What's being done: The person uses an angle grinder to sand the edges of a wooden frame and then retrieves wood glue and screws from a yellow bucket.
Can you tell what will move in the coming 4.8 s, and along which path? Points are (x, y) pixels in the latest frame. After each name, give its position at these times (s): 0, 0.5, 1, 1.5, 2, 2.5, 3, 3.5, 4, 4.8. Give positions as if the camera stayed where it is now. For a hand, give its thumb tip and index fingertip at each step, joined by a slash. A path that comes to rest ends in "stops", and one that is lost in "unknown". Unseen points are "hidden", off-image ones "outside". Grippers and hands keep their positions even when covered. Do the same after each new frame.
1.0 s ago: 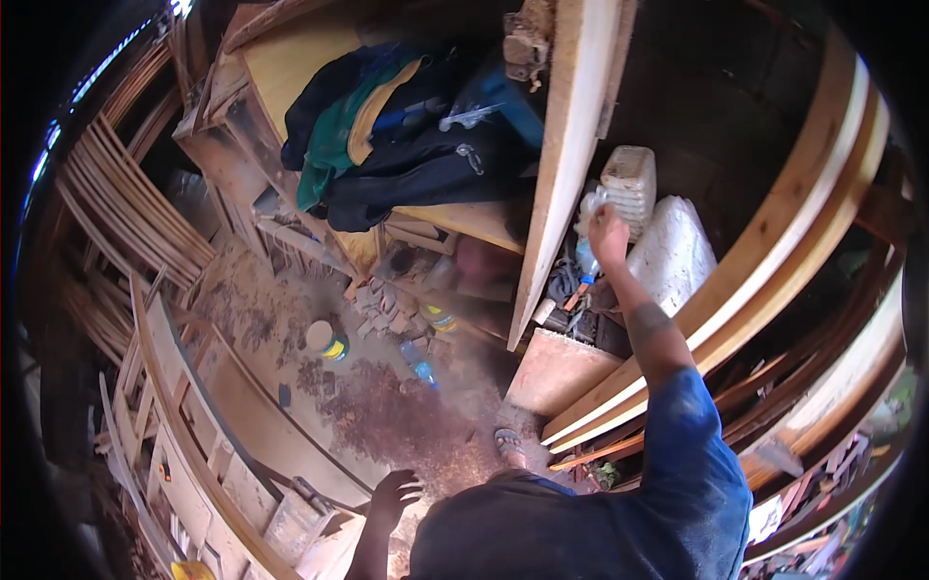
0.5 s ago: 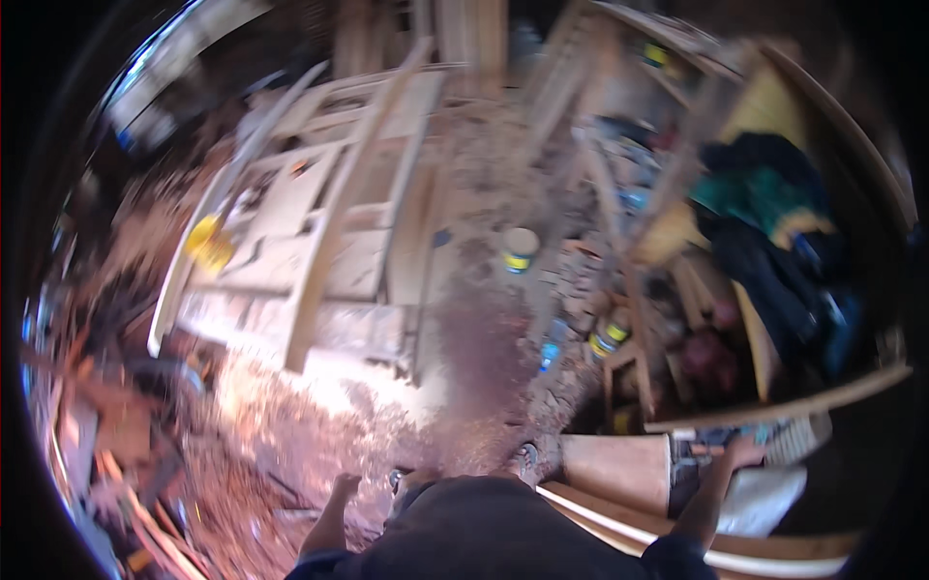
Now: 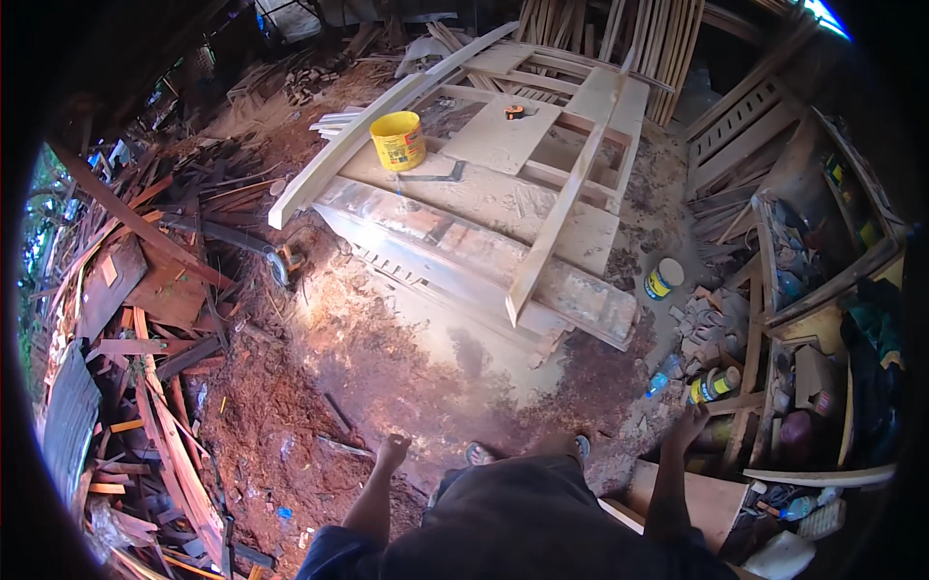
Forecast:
yellow plastic bucket: (398, 141) (398, 141) (398, 141) (398, 141) (420, 161) (404, 157) (394, 139) (394, 139) (395, 139) (395, 150)
bunch of dark screws: hidden hidden hidden hidden hidden hidden (396, 137) (401, 114) (491, 136) (452, 104)
left hand: (410, 439)/(400, 437) (386, 470)/(389, 475) (322, 394)/(325, 398) (294, 230)/(297, 228) (300, 219)/(306, 221) (352, 163)/(359, 167) (361, 148)/(368, 153) (358, 148)/(365, 153) (380, 150)/(383, 161) (363, 166)/(374, 172)
right hand: (695, 402)/(699, 401) (512, 196)/(510, 203) (410, 133)/(419, 144) (420, 137)/(425, 122) (404, 173)/(414, 165) (398, 174)/(408, 166) (394, 141)/(400, 142) (406, 116)/(405, 119) (491, 134)/(492, 138) (425, 173)/(426, 143)

